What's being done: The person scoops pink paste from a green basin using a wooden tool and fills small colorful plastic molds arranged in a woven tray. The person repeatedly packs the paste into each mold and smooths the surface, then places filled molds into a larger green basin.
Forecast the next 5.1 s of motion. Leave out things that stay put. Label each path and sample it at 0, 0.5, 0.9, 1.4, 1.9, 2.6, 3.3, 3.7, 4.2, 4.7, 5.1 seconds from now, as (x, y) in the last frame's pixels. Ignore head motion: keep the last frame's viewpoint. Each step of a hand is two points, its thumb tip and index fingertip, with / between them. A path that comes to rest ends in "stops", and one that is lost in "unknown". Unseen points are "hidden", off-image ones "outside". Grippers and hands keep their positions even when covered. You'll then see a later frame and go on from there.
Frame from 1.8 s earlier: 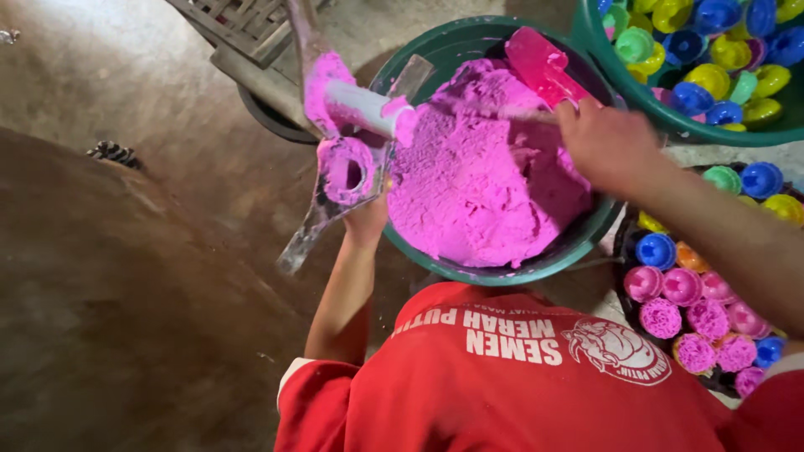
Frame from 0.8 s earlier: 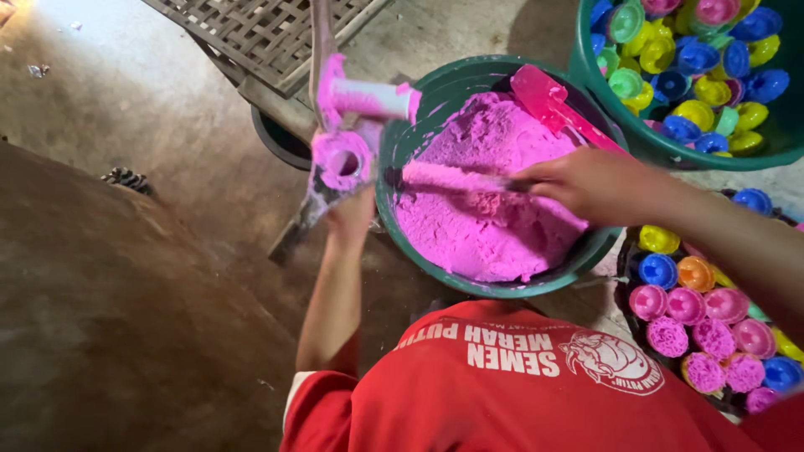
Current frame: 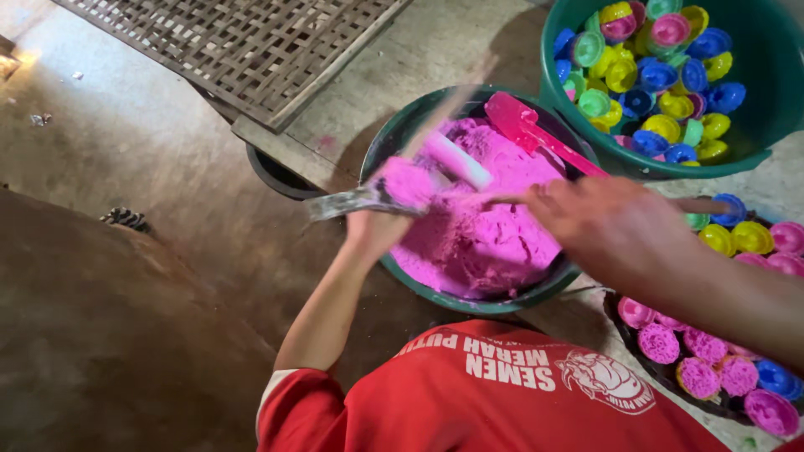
wooden hand press with plunger and brass nozzle: (400, 180) (387, 147) (386, 140) (408, 169) (424, 173) (422, 192) (386, 174) (379, 148) (385, 131) (431, 135) (619, 259)
thin wooden stick spatula: (540, 198) (489, 225) (472, 229) (528, 193) (539, 157) (547, 204) (569, 220) (459, 227) (474, 217) (553, 183) (474, 155)
left hand: (425, 200)/(420, 182) (406, 162)/(388, 122) (405, 145)/(393, 118) (398, 149)/(395, 107) (435, 173)/(430, 143) (442, 220)/(440, 183) (406, 182)/(397, 139) (401, 155)/(390, 131) (405, 154)/(386, 111) (468, 167)/(464, 153) (582, 304)/(594, 259)
right hand: (559, 225)/(529, 197) (512, 246)/(502, 214) (497, 251)/(484, 216) (545, 205)/(534, 191) (518, 179)/(521, 171) (491, 221)/(482, 203) (543, 235)/(520, 204) (478, 241)/(464, 209) (491, 223)/(484, 200) (580, 194)/(559, 167) (651, 231)/(655, 177)

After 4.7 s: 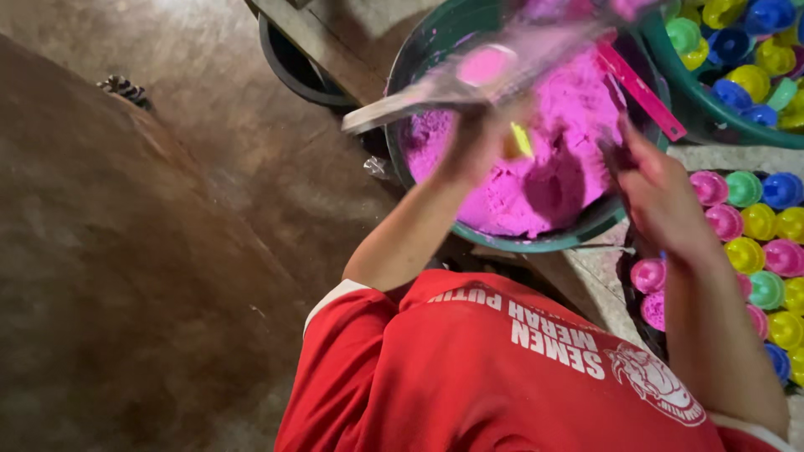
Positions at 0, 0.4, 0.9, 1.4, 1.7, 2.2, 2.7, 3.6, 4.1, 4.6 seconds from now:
wooden hand press with plunger and brass nozzle: (496, 60) (676, 250) (749, 314) outside outside (774, 433) (774, 417) (752, 384) (769, 384) (778, 398)
thin wooden stick spatula: (612, 151) (532, 96) stops
left hand: (530, 109)/(528, 92) (620, 289)/(644, 244) (692, 341)/(725, 314) (669, 351)/(733, 318) (619, 354)/(670, 350) (752, 332)/(777, 325) (785, 292)/outside (766, 271)/(783, 288) (790, 266)/outside (676, 330)/(681, 325)
right hand: (640, 170)/(626, 133) (726, 227)/(753, 167) outside outside/(775, 441) outside outside/(715, 441) outside (754, 440)/(701, 441) (770, 438)/(721, 444) outside/(737, 433)

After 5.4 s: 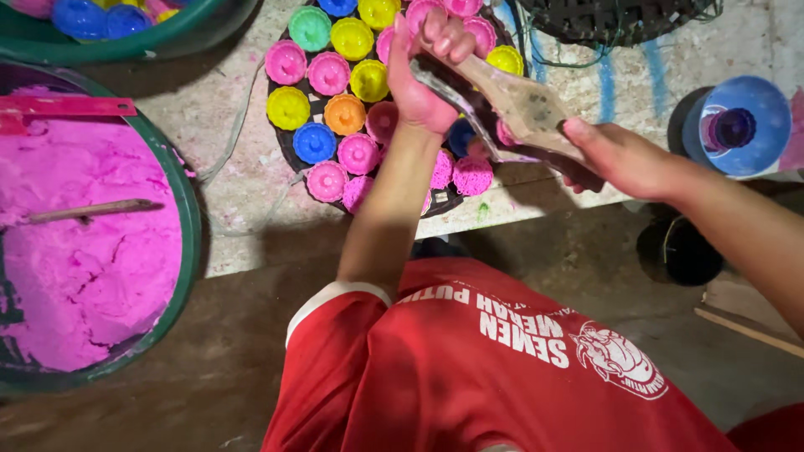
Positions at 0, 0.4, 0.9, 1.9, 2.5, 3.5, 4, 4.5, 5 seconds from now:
wooden hand press with plunger and brass nozzle: (515, 116) (496, 110) (494, 105) (508, 84) (556, 52) (465, 51) (479, 37) (514, 9) (591, 99)
left hand: (395, 17)/(425, 41) (390, 24)/(408, 48) (392, 12)/(410, 38) outside/(437, 3) (430, 131)/(444, 105) outside outside (432, 61)/(429, 24) (425, 114)/(438, 84)
right hand: (568, 124)/(562, 176) (539, 118)/(546, 152) (538, 113)/(544, 154) (556, 99)/(562, 137) (594, 86)/(567, 120) (509, 58)/(518, 88) (522, 48)/(523, 72) (552, 42)/(534, 75) (618, 148)/(568, 149)

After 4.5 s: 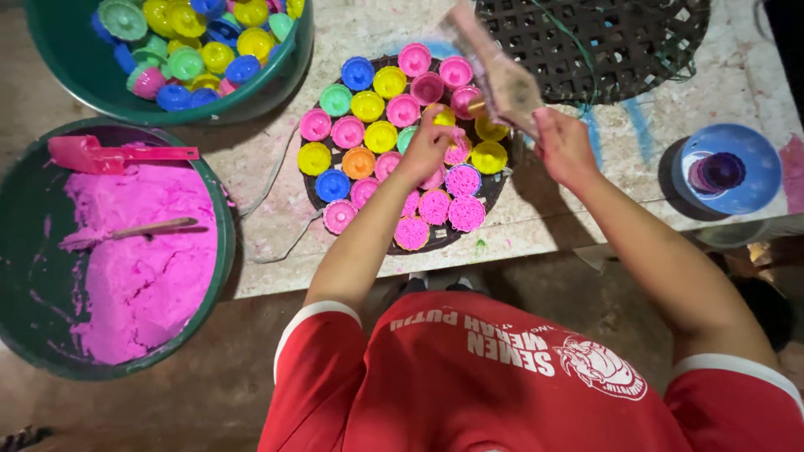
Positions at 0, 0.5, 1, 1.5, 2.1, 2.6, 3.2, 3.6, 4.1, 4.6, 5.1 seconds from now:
wooden hand press with plunger and brass nozzle: (509, 88) (582, 154) (640, 183) (454, 389) outside (59, 429) outside outside outside (56, 424) outside
thin wooden stick spatula: (138, 231) (138, 231) (138, 231) (138, 231) (138, 231) (138, 231) (203, 260) (232, 317) (180, 299) (177, 321) (161, 331)
left hand: (449, 130)/(447, 103) (440, 169)/(450, 146) (445, 181)/(463, 165) (453, 368)/(473, 326) outside outside/(100, 442) (55, 439)/outside (31, 446)/outside (56, 446)/outside (109, 415)/(65, 396) (49, 436)/outside
right hand: (541, 110)/(533, 137) (610, 195)/(569, 199) (664, 231)/(610, 221) (516, 429)/(516, 347) outside (11, 382)/outside (183, 308)/(148, 295) (238, 349)/(175, 350) (118, 372)/(114, 351) (109, 421)/(69, 420) (83, 439)/(40, 427)

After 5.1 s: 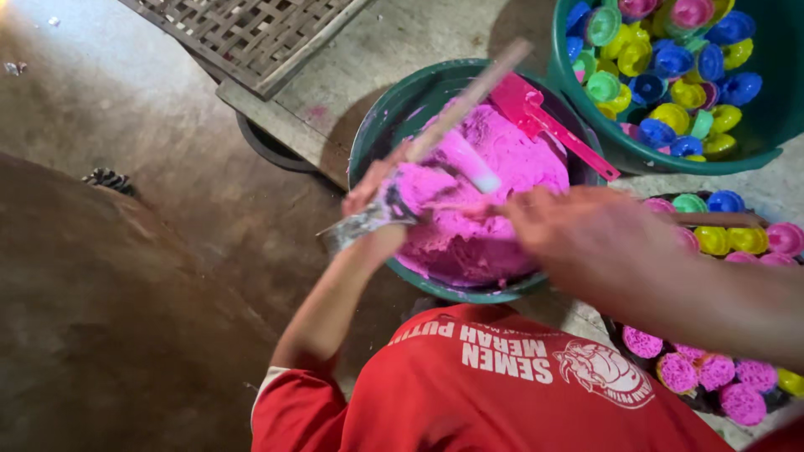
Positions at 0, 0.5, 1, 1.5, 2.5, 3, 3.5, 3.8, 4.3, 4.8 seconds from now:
wooden hand press with plunger and brass nozzle: (404, 182) (381, 163) (379, 142) (399, 136) (608, 243) (709, 345) outside outside outside outside
thin wooden stick spatula: (565, 213) (566, 205) (495, 184) (491, 184) (492, 164) stops
left hand: (431, 198)/(410, 144) (412, 172)/(395, 139) (406, 135)/(381, 98) (406, 142)/(382, 88) (556, 297)/(570, 273) (708, 386)/(726, 363) outside outside outside outside
right hand: (550, 235)/(524, 201) (547, 217)/(528, 192) (506, 211)/(497, 180) (502, 211)/(491, 180) (767, 210)/(706, 119) (776, 402)/(801, 361) outside outside outside outside

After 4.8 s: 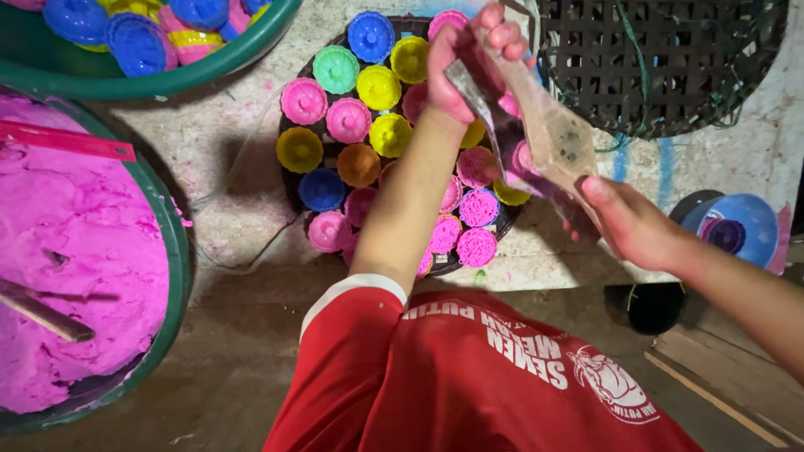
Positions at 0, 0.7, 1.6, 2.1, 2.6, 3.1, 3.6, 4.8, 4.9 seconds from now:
wooden hand press with plunger and brass nozzle: (543, 144) (545, 133) (460, 157) (429, 153) (434, 148) (433, 145) (443, 140) (408, 127) (408, 122)
left hand: (454, 23)/(485, 25) (469, 48)/(501, 68) (317, 74)/(357, 80) (303, 88)/(324, 96) (318, 75)/(332, 87) (322, 69)/(335, 79) (339, 78)/(383, 80) (286, 62)/(304, 88) (287, 59)/(305, 85)
right hand: (588, 181)/(559, 212) (596, 175)/(552, 200) (518, 166)/(501, 206) (473, 166)/(485, 197) (478, 162)/(491, 195) (479, 154)/(489, 191) (494, 154)/(497, 189) (445, 130)/(474, 152) (445, 128)/(475, 146)

